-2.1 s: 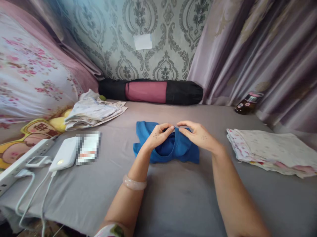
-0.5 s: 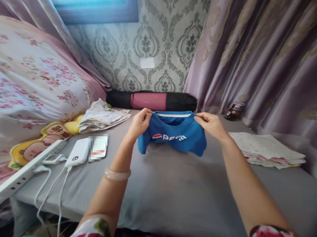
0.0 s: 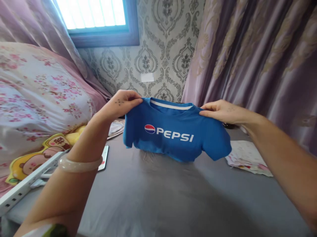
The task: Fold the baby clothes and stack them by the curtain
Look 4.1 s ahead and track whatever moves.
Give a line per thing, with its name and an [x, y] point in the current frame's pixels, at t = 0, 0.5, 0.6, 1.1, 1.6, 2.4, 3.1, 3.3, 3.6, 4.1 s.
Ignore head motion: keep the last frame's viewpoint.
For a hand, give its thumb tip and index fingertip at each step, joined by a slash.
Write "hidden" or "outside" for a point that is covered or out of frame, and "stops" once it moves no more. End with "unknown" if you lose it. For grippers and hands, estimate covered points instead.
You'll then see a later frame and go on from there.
blue Pepsi T-shirt: [172, 137] [173, 124] [175, 122] [172, 120] [164, 128] [163, 159] [168, 163] [168, 160] stops
left hand: [143, 100]/[142, 103] [148, 91]/[148, 92] [149, 91]/[148, 93] [148, 88]/[148, 86] [136, 91]/[138, 87] [146, 116]/[147, 115] [156, 128]/[155, 128] stops
right hand: [200, 108]/[201, 108] [194, 96]/[198, 96] [195, 94]/[198, 95] [200, 85]/[197, 86] [216, 95]/[208, 91] [191, 118]/[189, 118] [184, 131]/[184, 133] [183, 130]/[183, 130] [182, 129]/[181, 131] [175, 129]/[176, 130]

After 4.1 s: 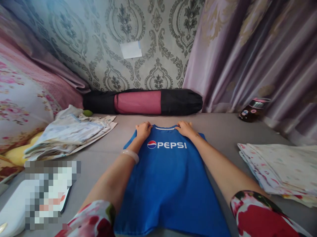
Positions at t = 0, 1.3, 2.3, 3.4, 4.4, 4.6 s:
left hand: [151, 127]/[151, 127] [131, 136]/[128, 134] [154, 146]/[153, 137] [121, 198]/[113, 207] [121, 203]/[115, 200] [123, 214]/[121, 190]
right hand: [176, 127]/[177, 127] [204, 136]/[202, 137] [183, 145]/[185, 136] [214, 215]/[228, 232] [222, 219]/[236, 232] [223, 221]/[236, 232]

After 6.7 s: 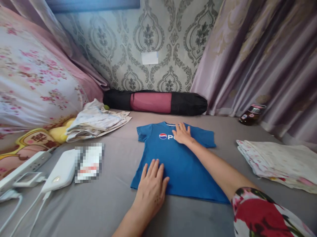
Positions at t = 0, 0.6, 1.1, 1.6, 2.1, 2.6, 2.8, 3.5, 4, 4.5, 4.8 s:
left hand: [168, 179]/[166, 166] [164, 179]/[155, 163] [164, 179]/[154, 162] [161, 181]/[153, 163] [162, 178]/[155, 163] [165, 182]/[158, 164] [165, 182]/[158, 164] [162, 182]/[155, 163] [163, 179]/[154, 163] [177, 195]/[177, 176] [159, 182]/[158, 166]
right hand: [172, 131]/[176, 125] [156, 128]/[159, 124] [159, 124]/[159, 124] [165, 122]/[162, 121] [171, 123]/[169, 123] [176, 124]/[173, 123] [176, 124]/[174, 122] [177, 127]/[182, 124] [179, 143]/[182, 136] [194, 184]/[188, 167] [204, 194]/[195, 175]

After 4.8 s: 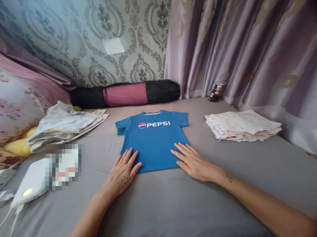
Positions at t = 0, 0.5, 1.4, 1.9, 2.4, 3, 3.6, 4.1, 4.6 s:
left hand: [141, 165]/[140, 152] [148, 144]/[148, 142] [193, 124]/[186, 122] [184, 118]/[184, 118] [166, 113]/[165, 113] [164, 118]/[162, 118] [177, 123]/[172, 119] [176, 116]/[172, 112] [176, 116]/[173, 112]
right hand: [177, 162]/[171, 151] [188, 153]/[180, 148] [190, 155]/[195, 161] [191, 158]/[190, 158] [186, 160]/[181, 155] [181, 167]/[176, 152] [182, 176]/[174, 157] [179, 180]/[172, 159] [182, 173]/[175, 154]

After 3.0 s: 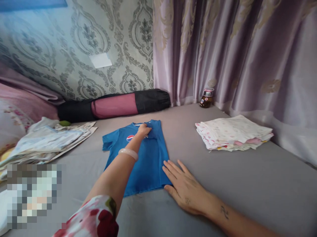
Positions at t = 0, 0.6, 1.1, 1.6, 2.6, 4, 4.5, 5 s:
left hand: [153, 128]/[151, 129] [166, 132]/[162, 128] [166, 125]/[163, 121] [165, 125]/[162, 121] [167, 158]/[167, 146] [150, 127]/[149, 125] [155, 130]/[159, 127] [150, 133]/[156, 128]
right hand: [166, 187]/[162, 168] [166, 199]/[158, 174] [163, 204]/[157, 177] [166, 195]/[159, 171] [165, 196]/[156, 178] [166, 194]/[157, 176] stops

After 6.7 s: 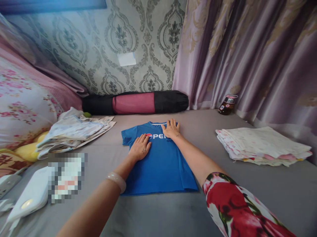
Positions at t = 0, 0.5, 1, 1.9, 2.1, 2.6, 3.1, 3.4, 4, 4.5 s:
right hand: [163, 125]/[169, 121] [162, 125]/[167, 122] [166, 131]/[170, 127] [175, 152]/[177, 142] [174, 162]/[175, 149] [168, 154]/[170, 154] [144, 130]/[148, 124] [144, 127]/[148, 124] [121, 137]/[124, 133] [133, 128]/[131, 128]

